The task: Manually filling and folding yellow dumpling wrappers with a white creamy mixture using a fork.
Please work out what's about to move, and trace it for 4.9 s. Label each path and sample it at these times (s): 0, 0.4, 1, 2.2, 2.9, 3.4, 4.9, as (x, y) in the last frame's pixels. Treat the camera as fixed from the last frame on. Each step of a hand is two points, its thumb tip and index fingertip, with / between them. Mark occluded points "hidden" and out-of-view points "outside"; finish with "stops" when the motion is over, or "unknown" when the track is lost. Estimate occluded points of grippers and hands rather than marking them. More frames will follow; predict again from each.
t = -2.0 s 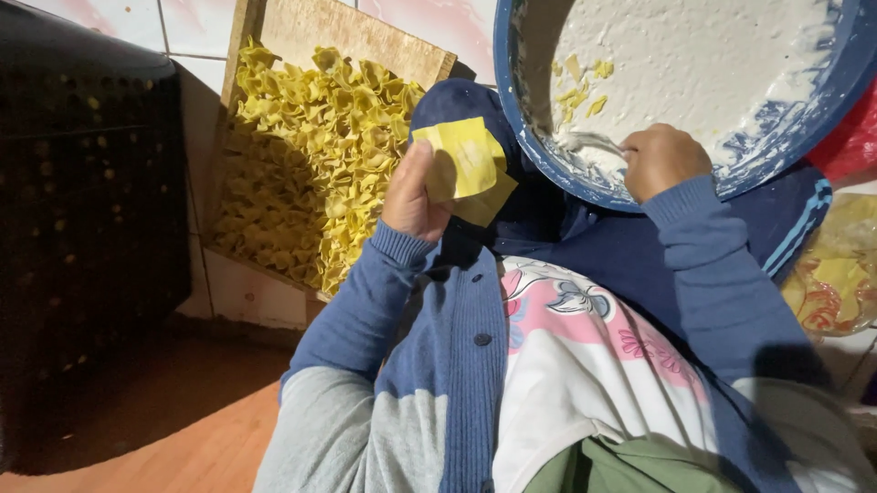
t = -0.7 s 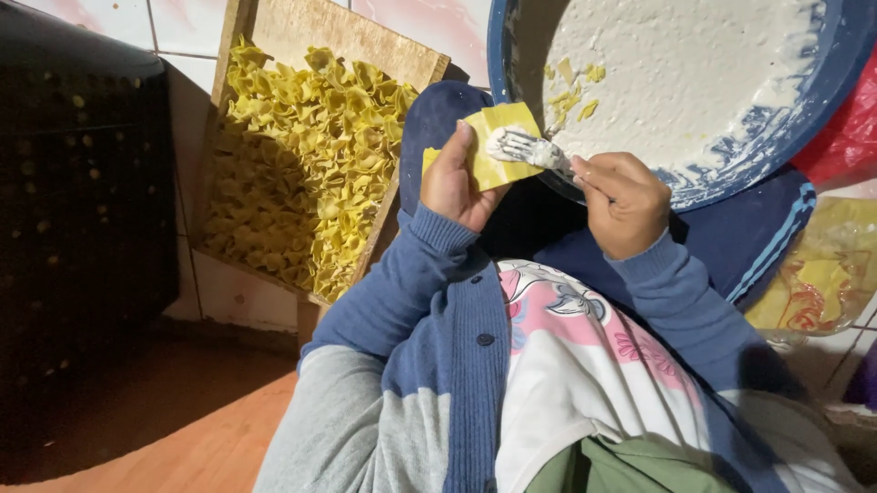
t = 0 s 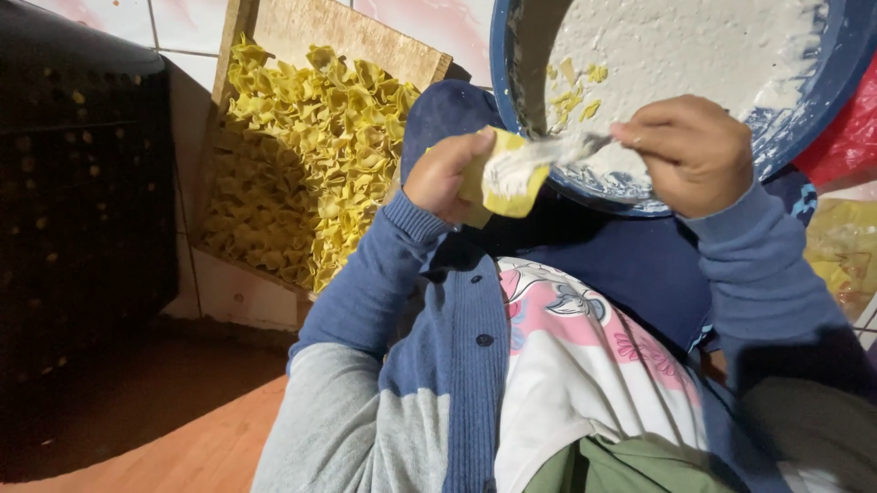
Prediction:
metal fork: (598, 140) (560, 156) (560, 158) (567, 167) (590, 156) (574, 184) (591, 147)
yellow dumpling wrapper: (508, 174) (514, 135) (498, 133) (531, 172) (526, 161) (526, 174) (551, 148)
left hand: (489, 135)/(511, 155) (488, 113)/(518, 107) (473, 114)/(504, 111) (526, 129)/(551, 156) (514, 162)/(541, 144) (534, 171)/(535, 153) (536, 166)/(538, 133)
right hand: (633, 128)/(618, 127) (572, 154)/(568, 154) (590, 144)/(574, 148) (554, 146)/(549, 153) (567, 144)/(569, 156) (542, 167)/(533, 167) (548, 158)/(572, 139)

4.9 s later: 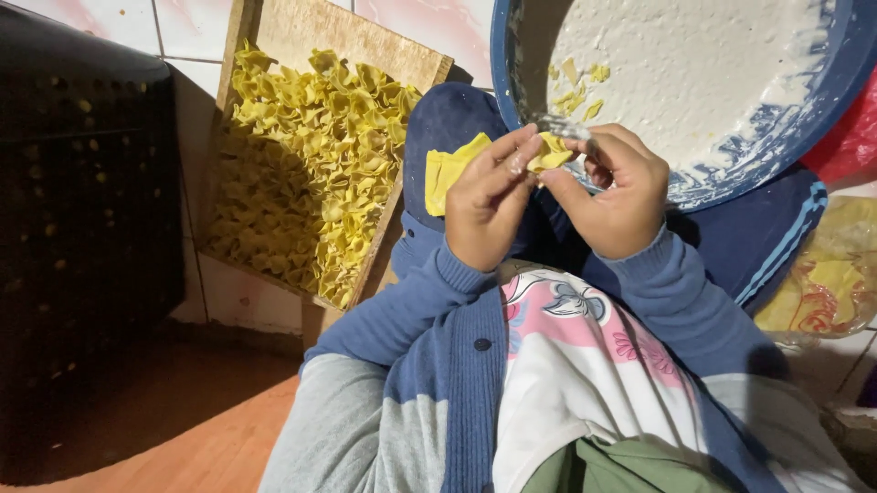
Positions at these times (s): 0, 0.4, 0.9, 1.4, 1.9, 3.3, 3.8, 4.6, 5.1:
metal fork: (589, 151) (569, 163) (606, 124) (616, 109) (605, 126) (593, 161) (590, 142) (570, 151) (549, 156)
yellow dumpling wrapper: (548, 152) (537, 168) (356, 77) (296, 67) hidden hidden hidden hidden hidden
yellow dumpling wrapper: (449, 185) (449, 185) (449, 185) (449, 185) (449, 185) (474, 156) (537, 182) (537, 180) (471, 154)
left hand: (534, 170)/(535, 137) (543, 180)/(547, 161) (357, 83)/(355, 78) (303, 62)/(301, 70) (378, 90)/(390, 84) (436, 148)/(454, 134) (519, 168)/(525, 157) (521, 172)/(522, 170) (435, 151)/(439, 131)
right hand: (546, 161)/(570, 143) (552, 145)/(553, 145) (587, 137)/(585, 129) (604, 130)/(601, 122) (630, 147)/(617, 132) (613, 172)/(609, 172) (572, 169)/(575, 180) (554, 174)/(557, 182) (525, 181)/(528, 173)

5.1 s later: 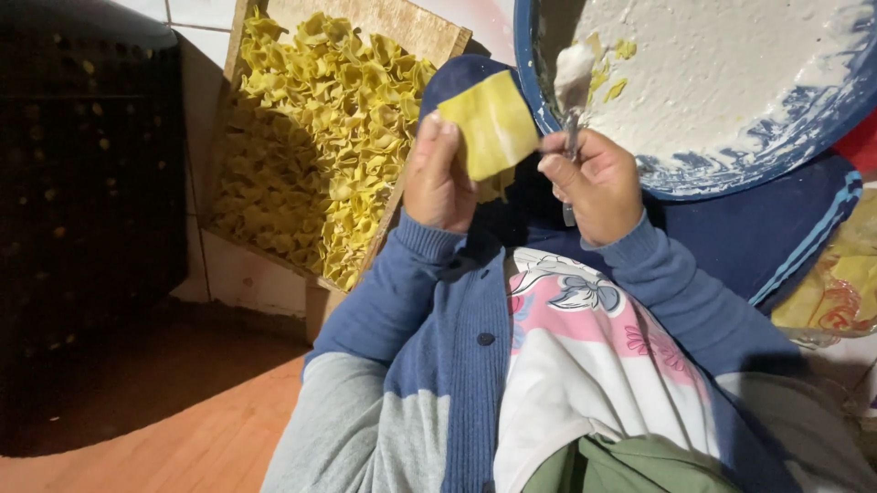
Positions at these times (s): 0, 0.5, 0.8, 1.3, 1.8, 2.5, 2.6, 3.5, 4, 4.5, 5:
metal fork: (571, 130) (614, 128) (608, 129) (600, 134) (603, 134) (628, 116) (623, 116) (660, 104) (607, 120) (592, 138) (632, 145)
yellow dumpling wrapper: (489, 126) (564, 155) (564, 137) (568, 128) (566, 128) (581, 132) (586, 138) (607, 116) (564, 140) (563, 113) (545, 115)
yellow dumpling wrapper: hidden hidden hidden hidden hidden (581, 119) (582, 122) (510, 124) (468, 122) stops
left hand: (451, 123)/(456, 103) (545, 141)/(549, 127) (568, 156)/(566, 143) (562, 152)/(564, 150) (559, 155)/(564, 150) (548, 145)/(547, 149) (550, 148)/(551, 152) (476, 148)/(481, 125) (545, 115)/(578, 115) (516, 97)/(560, 83) (514, 110)/(531, 107)
right hand: (545, 157)/(547, 148) (576, 152)/(583, 148) (579, 150)/(579, 147) (575, 150)/(574, 145) (576, 151)/(575, 144) (582, 140)/(597, 119) (570, 139)/(587, 123) (616, 125)/(630, 121) (603, 136)/(586, 138) (607, 146)/(600, 129) (662, 142)/(644, 134)

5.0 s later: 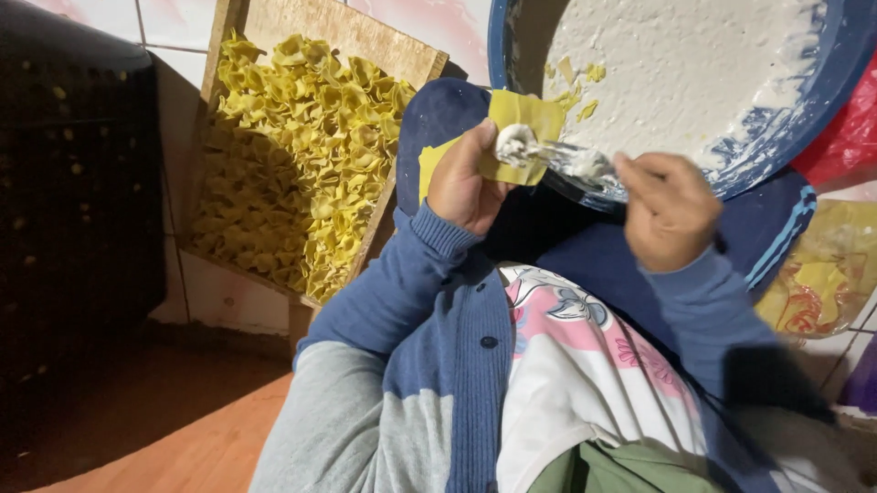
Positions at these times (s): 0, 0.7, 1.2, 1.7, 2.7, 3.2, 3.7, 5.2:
metal fork: (603, 168) (618, 148) (587, 163) (586, 180) (601, 190) (589, 196) (629, 157) (590, 139)
yellow dumpling wrapper: (521, 137) (525, 147) (510, 133) (541, 146) (543, 177) (541, 182) (553, 175) (390, 106)
left hand: (491, 134)/(507, 130) (496, 132)/(516, 144) (473, 117)/(502, 105) (499, 132)/(533, 121) (540, 175)/(551, 146) (543, 182)/(548, 162) (536, 173)/(543, 156) (397, 115)/(391, 106)
right hand: (631, 166)/(614, 159) (632, 148)/(628, 136) (609, 169)/(601, 159) (566, 161)/(569, 159) (555, 168)/(557, 167) (551, 174)/(546, 178) (587, 160)/(590, 164) (573, 163)/(569, 147)

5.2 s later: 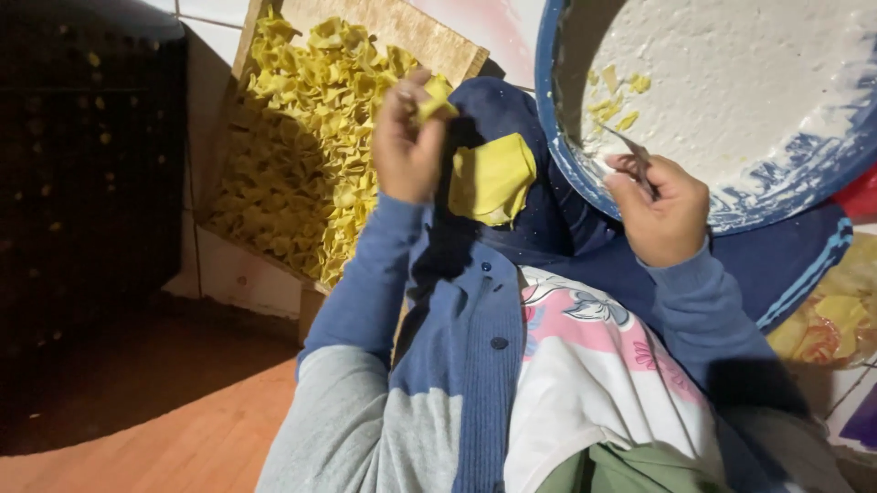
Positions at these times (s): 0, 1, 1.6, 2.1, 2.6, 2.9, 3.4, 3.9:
metal fork: (636, 153) (640, 152) (650, 169) (659, 179) (645, 185) (636, 170) (621, 155) (617, 162)
yellow dumpling wrapper: (433, 100) (364, 51) hidden hidden hidden hidden hidden hidden
yellow dumpling wrapper: (496, 173) (496, 173) (512, 159) (510, 150) (512, 138) (537, 132) (537, 132) (561, 130)
left hand: (439, 109)/(435, 100) (386, 45)/(376, 48) (523, 180)/(509, 178) (470, 141)/(476, 149) (481, 131)/(489, 108) (494, 115)/(497, 121) (506, 122)/(516, 116) (511, 106)/(547, 87)
right hand: (615, 176)/(613, 159) (628, 171)/(628, 157) (671, 186)/(661, 175) (682, 184)/(674, 190) (661, 189)/(653, 189) (650, 172)/(646, 170) (641, 174)/(639, 160) (647, 181)/(637, 167)

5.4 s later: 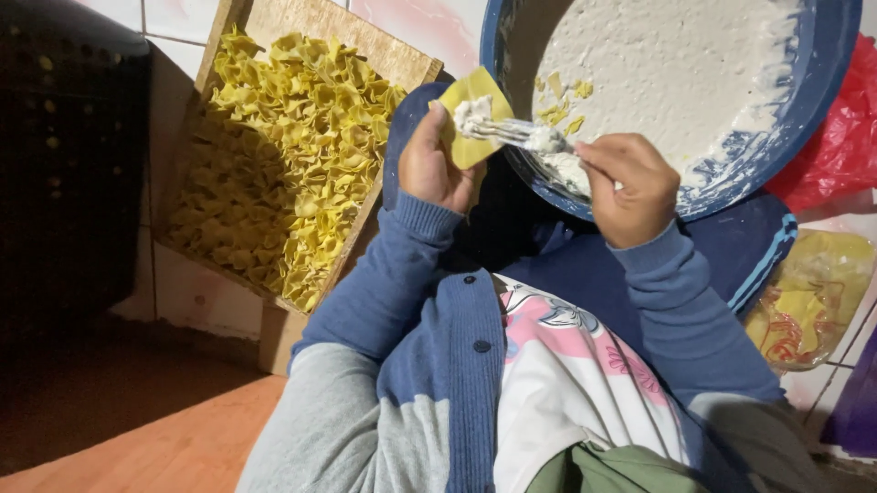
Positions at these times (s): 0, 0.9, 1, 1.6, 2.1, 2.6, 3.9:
metal fork: (559, 144) (552, 143) (542, 151) (540, 158) (573, 144) (563, 163) (562, 175)
yellow dumpling wrapper: (476, 118) (503, 131) (496, 129) (476, 119) (493, 124) (525, 165) (523, 171)
left hand: (442, 107)/(462, 96) (480, 109)/(502, 103) (472, 110)/(498, 103) (442, 104)/(482, 86) (460, 104)/(486, 101) (524, 129)/(541, 162) (531, 172)/(538, 158)
right hand: (582, 150)/(574, 148) (567, 148)/(563, 144) (559, 157)/(554, 153) (558, 165)/(551, 158) (559, 162)/(576, 151) (544, 156)/(550, 155) (533, 164)/(537, 165)

